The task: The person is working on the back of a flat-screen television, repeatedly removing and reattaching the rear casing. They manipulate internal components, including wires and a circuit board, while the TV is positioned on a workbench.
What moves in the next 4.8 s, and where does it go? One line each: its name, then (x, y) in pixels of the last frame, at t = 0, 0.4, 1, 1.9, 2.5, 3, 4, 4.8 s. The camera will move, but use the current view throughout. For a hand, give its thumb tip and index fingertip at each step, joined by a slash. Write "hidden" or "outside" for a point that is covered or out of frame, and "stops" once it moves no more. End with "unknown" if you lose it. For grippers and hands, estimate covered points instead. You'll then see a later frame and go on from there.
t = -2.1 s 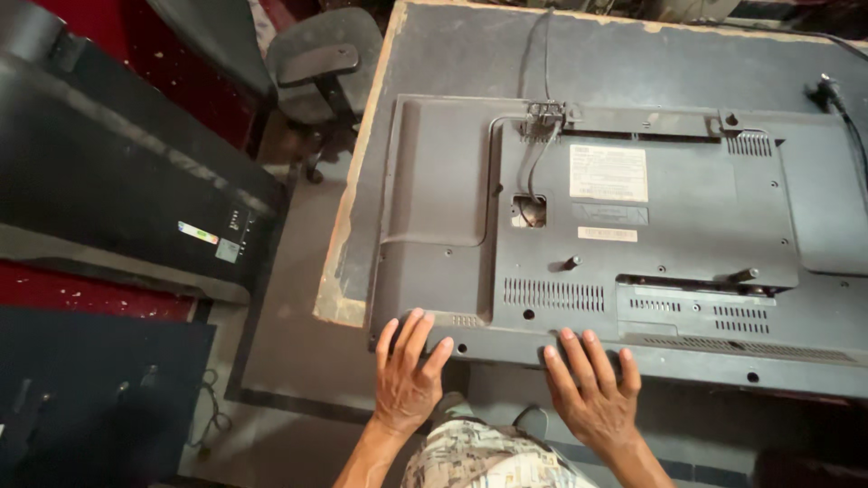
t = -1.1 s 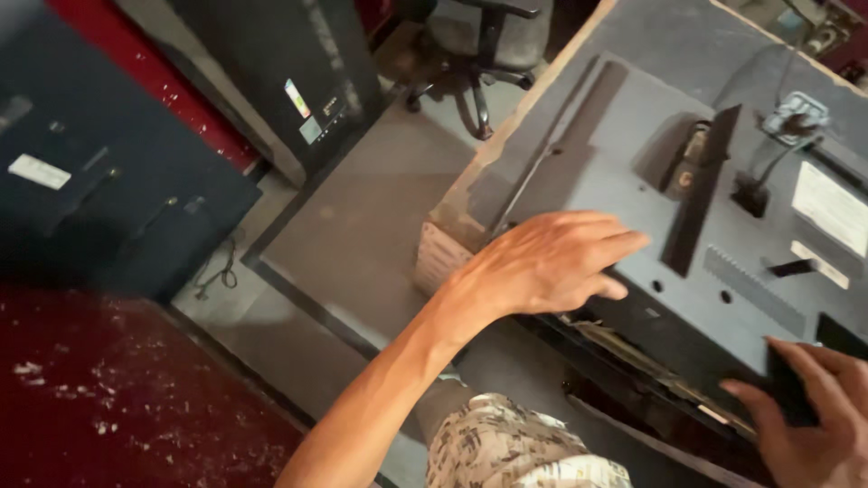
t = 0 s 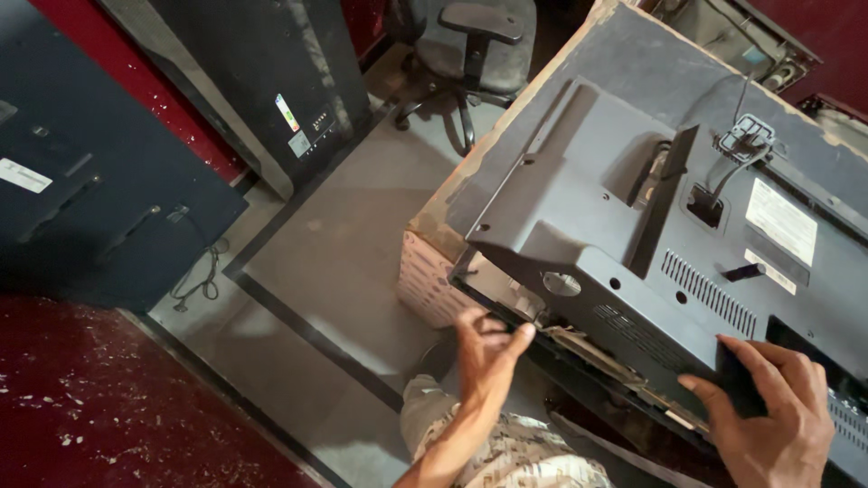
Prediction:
dark grey TV rear casing: (739, 271) (742, 264) (739, 265) (741, 267) (744, 269) (747, 271) (772, 301) (754, 283)
small TV speaker: (586, 352) (587, 355) (601, 365) (597, 362) (597, 363) (590, 367) (597, 362) (603, 338)
left hand: (529, 328)/(485, 307) (534, 330)/(532, 333) (560, 343)/(517, 325) (555, 348)/(522, 331) (542, 336)/(541, 319) (527, 329)/(531, 334) (528, 335)/(524, 338) (522, 324)/(525, 327)
right hand: (683, 383)/(726, 345) (685, 386)/(730, 348) (688, 385)/(733, 343) (683, 383)/(730, 341) (683, 382)/(730, 337) (686, 381)/(733, 333) (683, 345)/(723, 310) (628, 388)/(645, 372)

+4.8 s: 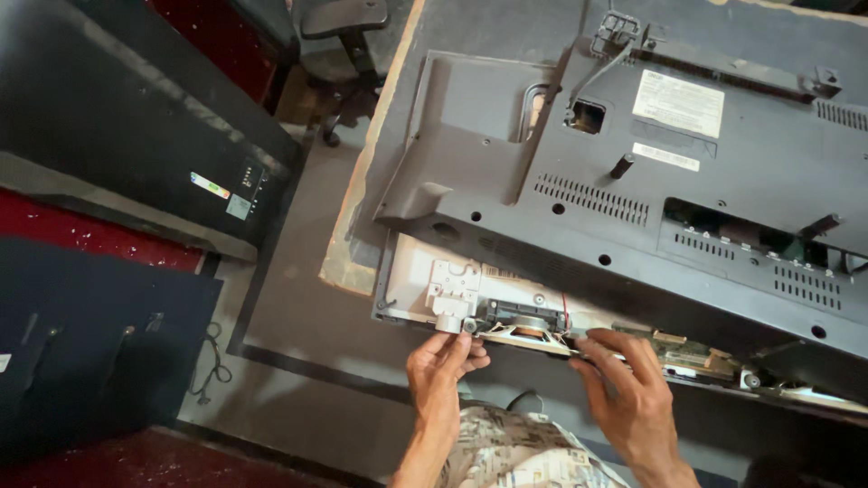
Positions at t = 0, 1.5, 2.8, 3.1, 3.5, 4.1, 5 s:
dark grey TV rear casing: (685, 183) (685, 183) (685, 183) (685, 183) (685, 183) (678, 200) (717, 199)
small TV speaker: (522, 329) (518, 331) (469, 317) stops
left hand: (463, 336)/(472, 335) (457, 339)/(466, 337) (559, 410)/(555, 400) (610, 424)/(609, 410) (656, 408)/(658, 370) (475, 281)/(541, 204) (513, 274)/(639, 183)
right hand: (576, 365)/(582, 344) (574, 358)/(588, 332) (717, 418)/(739, 386) (763, 448)/(808, 430) outside outside outside

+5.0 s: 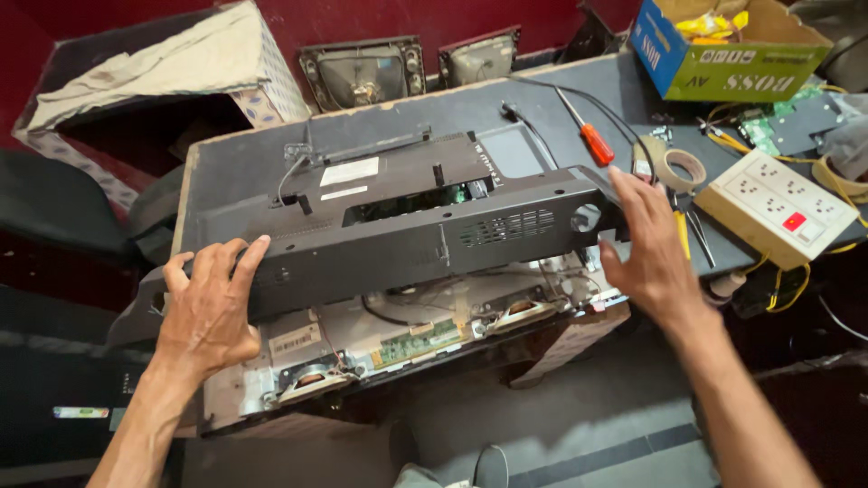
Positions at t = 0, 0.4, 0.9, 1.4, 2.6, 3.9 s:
dark grey TV rear casing: (387, 210) (378, 200) (381, 206) (381, 204) (392, 226) (387, 234)
left hand: (244, 326)/(262, 239) (233, 314)/(251, 231) (233, 324)/(256, 244) (239, 315)/(258, 237) (264, 357)/(278, 297) (270, 355)/(285, 304)
right hand: (611, 244)/(621, 171) (576, 234)/(558, 222) (555, 219)/(519, 211) (481, 253)/(477, 253) (494, 310)/(491, 306) (564, 289)/(547, 231)

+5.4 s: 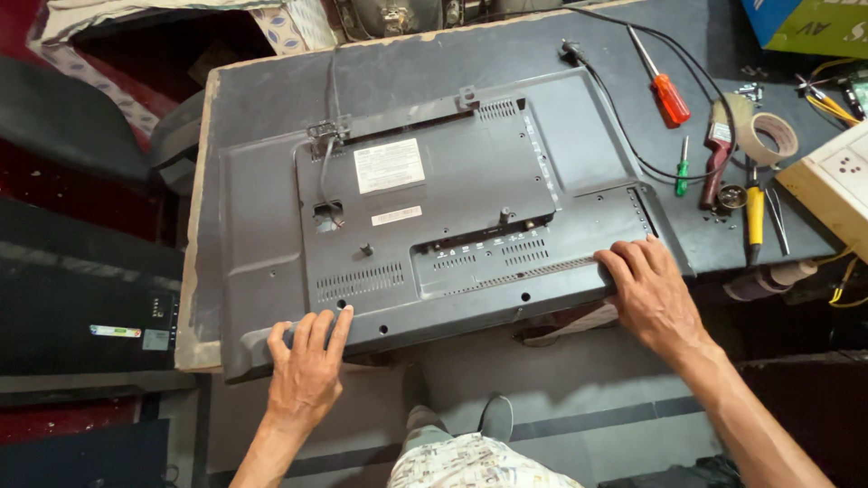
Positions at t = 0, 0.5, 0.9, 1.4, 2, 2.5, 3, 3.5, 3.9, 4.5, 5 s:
dark grey TV rear casing: (431, 221) (426, 220) (425, 218) (422, 223) (428, 216) (416, 224) (419, 212) (443, 208) (471, 213) (490, 215) (490, 219)
left hand: (326, 358)/(345, 309) (331, 356)/(342, 308) (347, 354)/(355, 306) (363, 351)/(356, 304) (355, 349)/(349, 305) (367, 348)/(349, 307) (445, 336)/(416, 285) (624, 304)/(621, 238) (625, 310)/(636, 249) (629, 315)/(650, 241) (632, 313)/(656, 238)
right hand: (610, 301)/(600, 251) (606, 307)/(595, 256) (600, 306)/(595, 253) (598, 306)/(587, 256) (604, 305)/(596, 256) (597, 304)/(636, 230) (592, 296)/(651, 220) (731, 277)/(776, 211) (699, 298)/(738, 236) (673, 311)/(695, 299) (673, 307)/(692, 295)

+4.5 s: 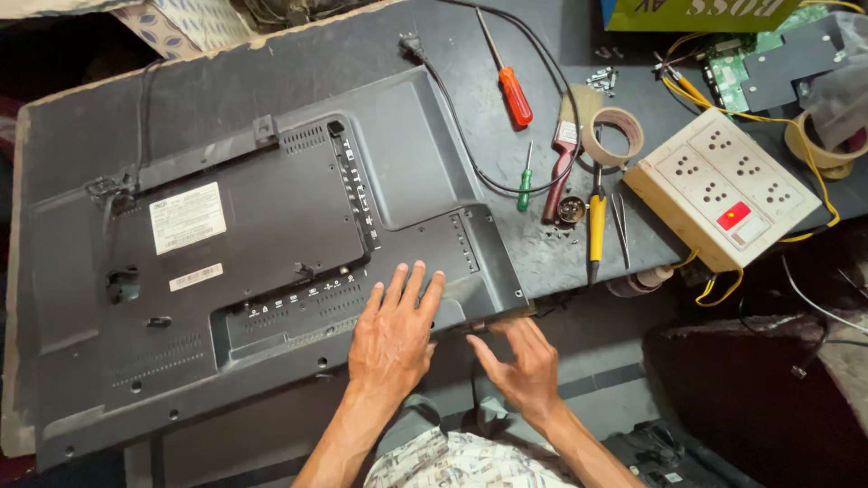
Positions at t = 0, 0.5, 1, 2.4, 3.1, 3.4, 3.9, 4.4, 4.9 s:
dark grey TV rear casing: (244, 271) (244, 276) (243, 272) (234, 276) (227, 258) (227, 259) (230, 261) (226, 264) (229, 257)
flat-screen television body: (251, 285) (251, 285) (252, 280) (273, 270) (277, 259) (275, 263) (291, 261) stops
left hand: (428, 350)/(440, 271) (430, 349)/(442, 269) (429, 329)/(454, 276) (285, 402)/(244, 370) (260, 378)/(244, 356) (262, 367)/(245, 356) (269, 364)/(254, 352) (270, 367)/(254, 351) (273, 358)/(255, 348)
right hand: (476, 340)/(493, 327) (480, 333)/(493, 321) (481, 331)/(493, 324) (424, 337)/(403, 306) (400, 337)/(386, 307) (400, 327)/(386, 303) (369, 356)/(376, 301) (311, 376)/(282, 296) (292, 377)/(278, 280)

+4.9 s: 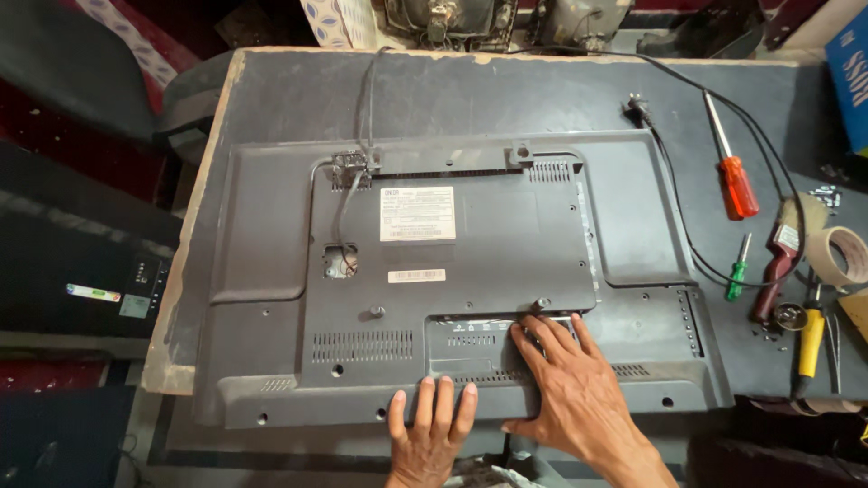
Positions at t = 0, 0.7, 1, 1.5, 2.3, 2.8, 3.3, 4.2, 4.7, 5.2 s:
dark grey TV rear casing: (456, 281) (452, 279) (456, 275) (452, 280) (447, 292) (415, 245) (394, 160) outside outside outside
flat-screen television body: (456, 291) (452, 289) (456, 285) (451, 290) (448, 303) (415, 263) (389, 302) (376, 28) (371, 18) (370, 5)
left hand: (462, 399)/(470, 386) (466, 405)/(469, 393) (468, 407)/(472, 391) (466, 401)/(466, 394) (418, 419)/(418, 413) (366, 373)/(376, 333) (243, 245)/(287, 79) outside outside outside
right hand: (512, 432)/(516, 322) (492, 428)/(489, 321) (498, 421)/(462, 334) (526, 423)/(527, 374) (534, 404)/(529, 398) (556, 381)/(548, 325) (609, 261)/(560, 38) outside outside outside

